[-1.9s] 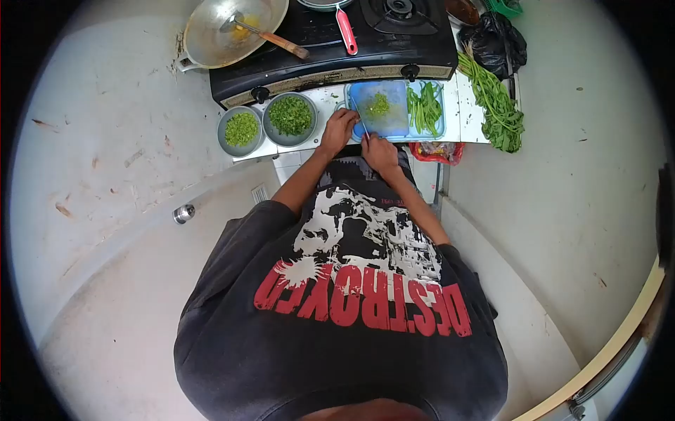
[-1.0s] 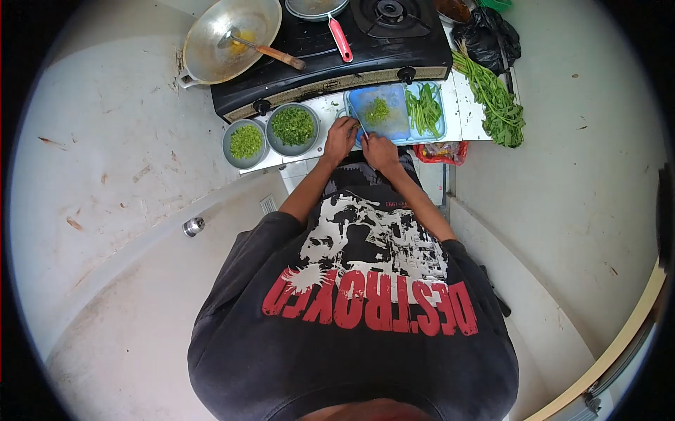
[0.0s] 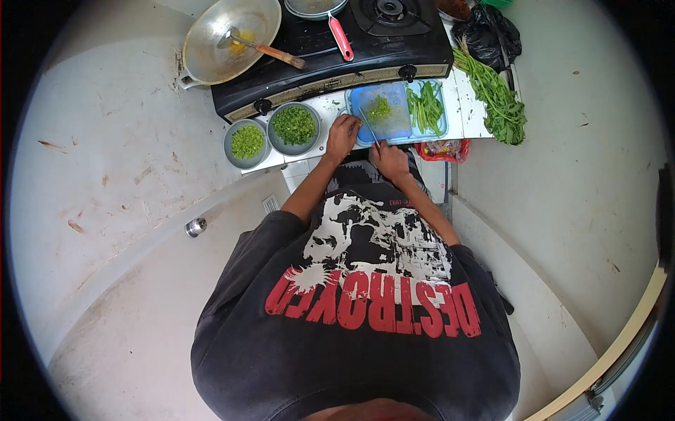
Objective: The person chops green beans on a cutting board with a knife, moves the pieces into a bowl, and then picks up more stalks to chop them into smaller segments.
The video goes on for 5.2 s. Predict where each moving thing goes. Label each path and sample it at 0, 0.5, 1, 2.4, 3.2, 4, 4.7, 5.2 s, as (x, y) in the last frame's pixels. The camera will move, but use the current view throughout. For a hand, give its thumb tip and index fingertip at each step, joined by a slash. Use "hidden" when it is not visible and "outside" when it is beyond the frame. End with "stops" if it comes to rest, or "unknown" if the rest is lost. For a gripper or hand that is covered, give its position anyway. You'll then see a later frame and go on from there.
right hand: (374, 146)/(384, 149) (364, 136)/(373, 139) (369, 145)/(379, 149) (366, 141)/(376, 145) (370, 148)/(379, 152) stops

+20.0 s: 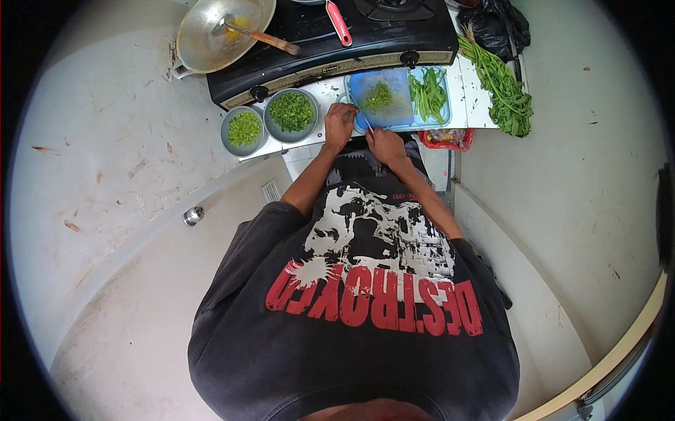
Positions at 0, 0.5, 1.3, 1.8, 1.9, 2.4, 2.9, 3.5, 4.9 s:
right hand: (367, 132)/(377, 137) (373, 141)/(383, 145) (368, 135)/(378, 140) (369, 138)/(379, 143) (369, 138)/(379, 143) (364, 128)/(376, 135) (374, 143)/(384, 149) stops

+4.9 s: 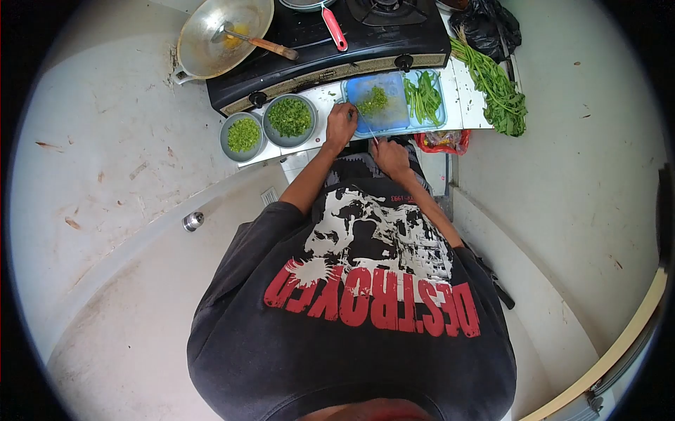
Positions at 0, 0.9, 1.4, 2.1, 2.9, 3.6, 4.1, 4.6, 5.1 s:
red-handled kitchen knife: (370, 129) (376, 126) (374, 121) (388, 120) (443, 128) (472, 131) (468, 128) (455, 113) (452, 110)
left hand: (354, 113)/(354, 111) (355, 111)/(356, 108) (343, 113)/(345, 107) (369, 127)/(382, 110) (414, 109)/(418, 99) (418, 99)/(416, 94) (420, 98)/(417, 92) (412, 100)/(409, 98) (423, 107)/(418, 91)
right hand: (373, 144)/(383, 148) (380, 144)/(392, 149) (376, 134)/(387, 139) (395, 136)/(404, 137) (438, 139)/(437, 148) (466, 144)/(460, 155) (464, 144)/(459, 154) (451, 129)/(450, 139) (448, 124)/(446, 134)

